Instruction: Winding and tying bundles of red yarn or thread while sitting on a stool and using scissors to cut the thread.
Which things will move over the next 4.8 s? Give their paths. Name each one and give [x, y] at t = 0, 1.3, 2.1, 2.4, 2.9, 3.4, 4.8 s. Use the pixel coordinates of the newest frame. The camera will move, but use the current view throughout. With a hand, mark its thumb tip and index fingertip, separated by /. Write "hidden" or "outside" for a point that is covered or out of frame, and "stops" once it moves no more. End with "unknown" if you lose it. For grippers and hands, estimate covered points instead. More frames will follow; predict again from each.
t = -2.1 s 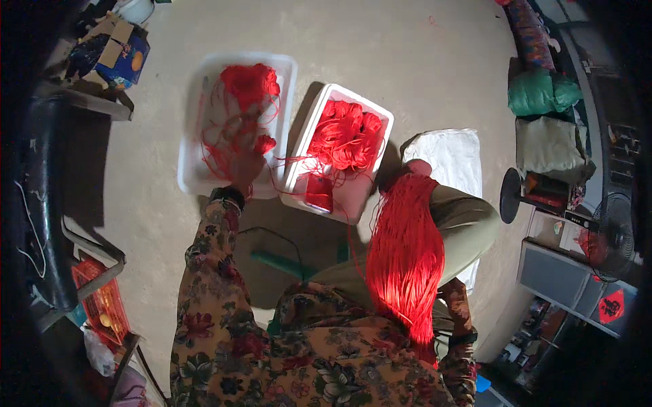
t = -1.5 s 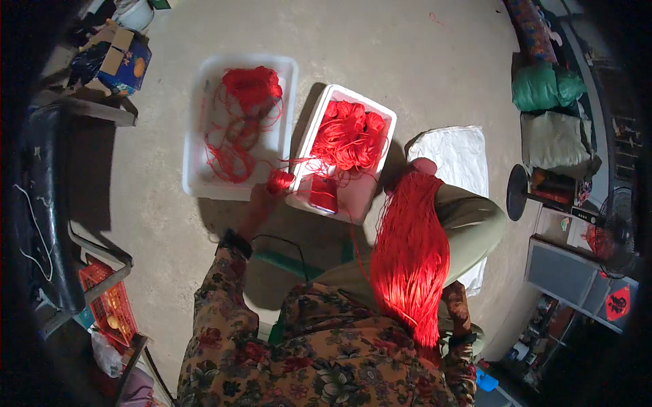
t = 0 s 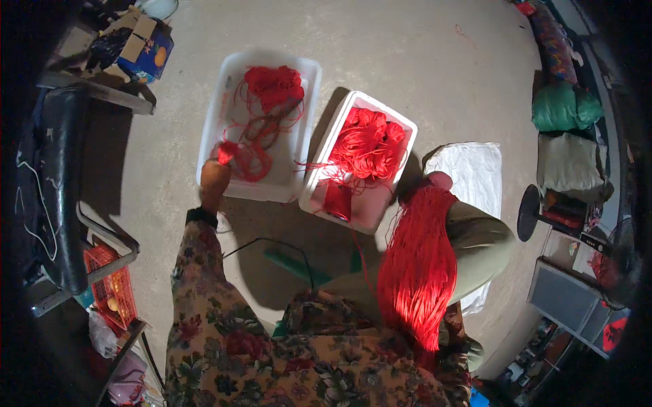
small red cord bundle: [224, 156] [196, 176] [217, 113] [581, 291] [593, 343] [565, 355] [532, 334]
short red tying thread: hidden hidden [260, 126] [555, 297] [564, 354] [542, 359] hidden
left hand: [228, 158]/[223, 167] [221, 167]/[211, 166] [254, 133]/[235, 125] [555, 309]/[563, 285] [582, 352]/[584, 341] [554, 375]/[558, 356] [512, 348]/[513, 340]
right hand: [438, 297]/[433, 292] [461, 295]/[447, 289] [506, 293]/[502, 284] [532, 321]/[549, 290] [546, 366]/[538, 359] [541, 369]/[536, 363] [509, 349]/[503, 342]

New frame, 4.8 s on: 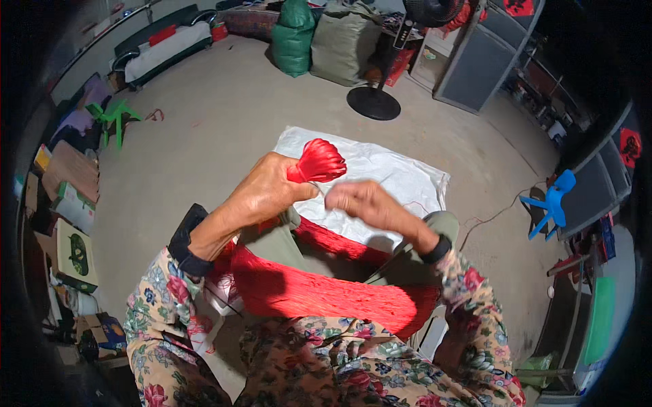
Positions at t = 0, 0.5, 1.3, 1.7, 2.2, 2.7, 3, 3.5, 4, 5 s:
small red cord bundle: [309, 170] [317, 220] [301, 272] [293, 279] [291, 285] [286, 287] stops
short red tying thread: hidden [326, 203] [296, 266] [299, 282] [303, 294] [295, 303] [291, 301] [291, 299] [292, 293] [290, 300]
left hand: [318, 199]/[307, 199] [310, 230]/[305, 224] [303, 287]/[304, 272] [308, 312]/[310, 289] [295, 314]/[294, 304] [287, 304]/[289, 305] [286, 309]/[293, 311] [289, 312]/[291, 302] [287, 304]/[288, 301] [283, 300]/[290, 307]
right hand: [332, 198]/[332, 203] [338, 201]/[340, 194] [313, 253]/[315, 265] [316, 275]/[316, 285] [313, 284]/[312, 292] [301, 300]/[300, 302] [296, 299]/[296, 299] [297, 298]/[298, 303] [300, 287]/[305, 287] [303, 303]/[299, 296]

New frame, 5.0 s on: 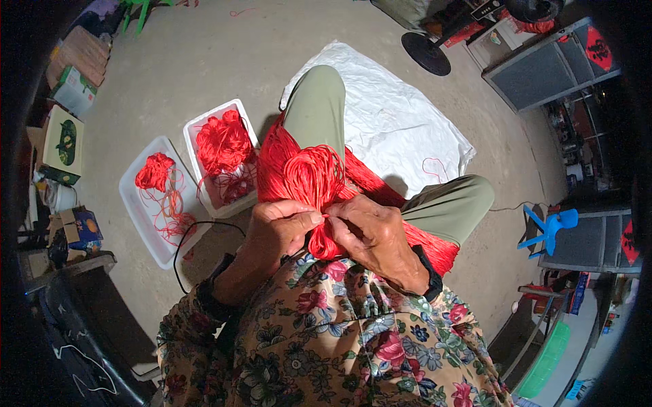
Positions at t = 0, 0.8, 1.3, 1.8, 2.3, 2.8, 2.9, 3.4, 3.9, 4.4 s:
small red cord bundle: [318, 198] [320, 202] [326, 212] [323, 214] [325, 209] [325, 212] [329, 212] [329, 216] [329, 211] [326, 208]
short red tying thread: [324, 217] [326, 225] [333, 239] [330, 243] [327, 233] [331, 232] [334, 233] [333, 246] [333, 231] [330, 231]
left hand: [315, 215]/[318, 225] [292, 237]/[288, 236] [324, 250]/[323, 246] [316, 245]/[312, 250] [330, 248]/[322, 243] [325, 233]/[321, 229] [324, 235]/[322, 231] [324, 243]/[318, 238] [321, 243]/[322, 244] [315, 256]/[312, 251]
right hand: [340, 223]/[339, 214] [359, 228]/[362, 223] [351, 227]/[356, 225] [349, 233]/[356, 229] [339, 235]/[339, 237] [345, 234]/[341, 229] [350, 235]/[347, 230] [357, 257]/[350, 252] [340, 226]/[334, 223] [334, 233]/[328, 229]

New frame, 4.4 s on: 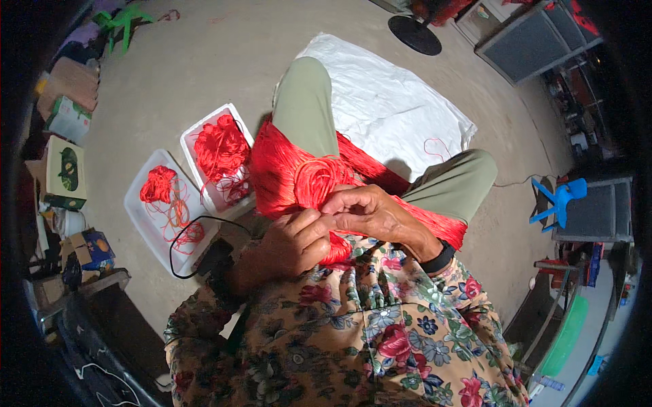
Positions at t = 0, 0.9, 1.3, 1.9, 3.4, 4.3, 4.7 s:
small red cord bundle: [323, 198] [322, 207] [323, 209] [319, 209] [180, 232] [158, 193] [150, 191]
short red tying thread: [330, 221] [325, 227] [324, 228] [308, 225] hidden hidden hidden
left hand: [317, 248]/[314, 244] [308, 238]/[311, 234] [308, 238]/[304, 235] [297, 225]/[301, 222] [186, 236]/[185, 233] [167, 202]/[163, 194] [151, 199]/[148, 195]
right hand: [333, 223]/[327, 219] [351, 222]/[349, 215] [354, 224]/[349, 219] [348, 237]/[322, 222] [339, 97]/[339, 100] [263, 135]/[253, 125] [272, 139]/[255, 130]

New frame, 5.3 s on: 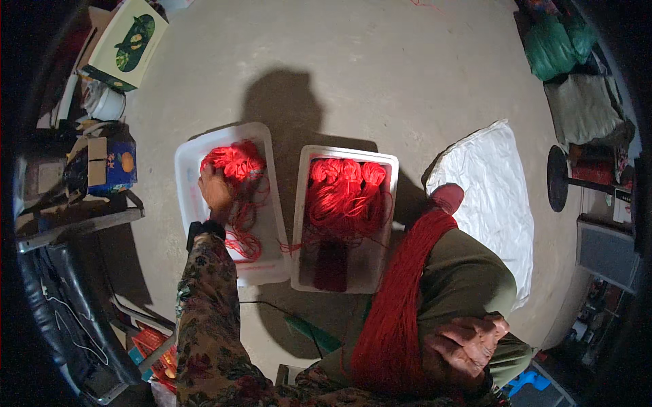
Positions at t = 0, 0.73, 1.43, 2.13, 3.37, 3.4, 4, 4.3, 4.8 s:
small red cord bundle: [216, 166] [205, 175] [217, 159] [219, 160] [215, 177] stops
small red cord bundle: hidden hidden hidden hidden hidden hidden [333, 193] [309, 210] [183, 169]
left hand: [228, 181]/[222, 170] [197, 182]/[197, 174] [210, 166]/[212, 153] [216, 170]/[213, 153] [352, 179]/[346, 170] [353, 178]/[347, 168] [346, 179]/[338, 172] [309, 214]/[301, 204] [185, 170]/[178, 168]
right hand: [434, 357]/[430, 347] [430, 352]/[431, 339] [434, 347]/[434, 341] [437, 344]/[437, 339] [446, 343]/[453, 341] [447, 343]/[454, 341] [447, 343]/[452, 341] [448, 342]/[451, 339] [440, 345]/[444, 341]

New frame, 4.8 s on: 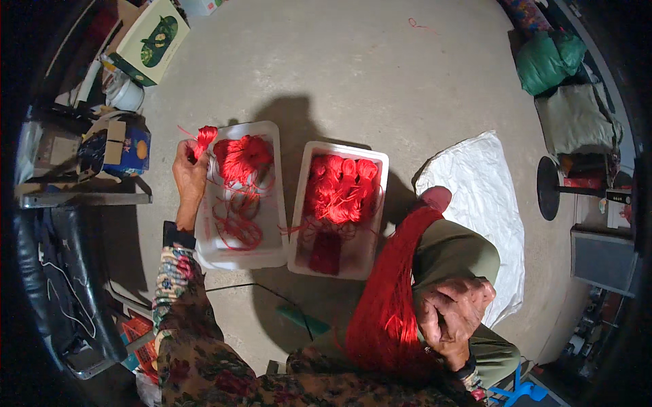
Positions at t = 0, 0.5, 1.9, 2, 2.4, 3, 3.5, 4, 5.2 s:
small red cord bundle: [205, 149] [238, 148] [234, 153] stops
thick red cord bundle: [346, 187] [346, 187] [350, 191] [351, 191] [351, 192] [358, 208] [430, 272] [480, 285] [467, 314]
left hand: [206, 151]/[200, 148] [238, 144]/[233, 134] [366, 182]/[349, 172] [365, 183]/[348, 173] [366, 182]/[350, 176] [348, 189]/[360, 179] [441, 284]/[444, 242] [478, 309]/[488, 257] [331, 178]/[324, 177]
right hand: [429, 305]/[432, 299] [429, 300]/[432, 293] [446, 312]/[451, 305] [446, 312]/[450, 304] [447, 313]/[451, 308] [452, 311]/[458, 307] [418, 320]/[468, 252] [452, 300]/[457, 265] [500, 313]/[479, 275]

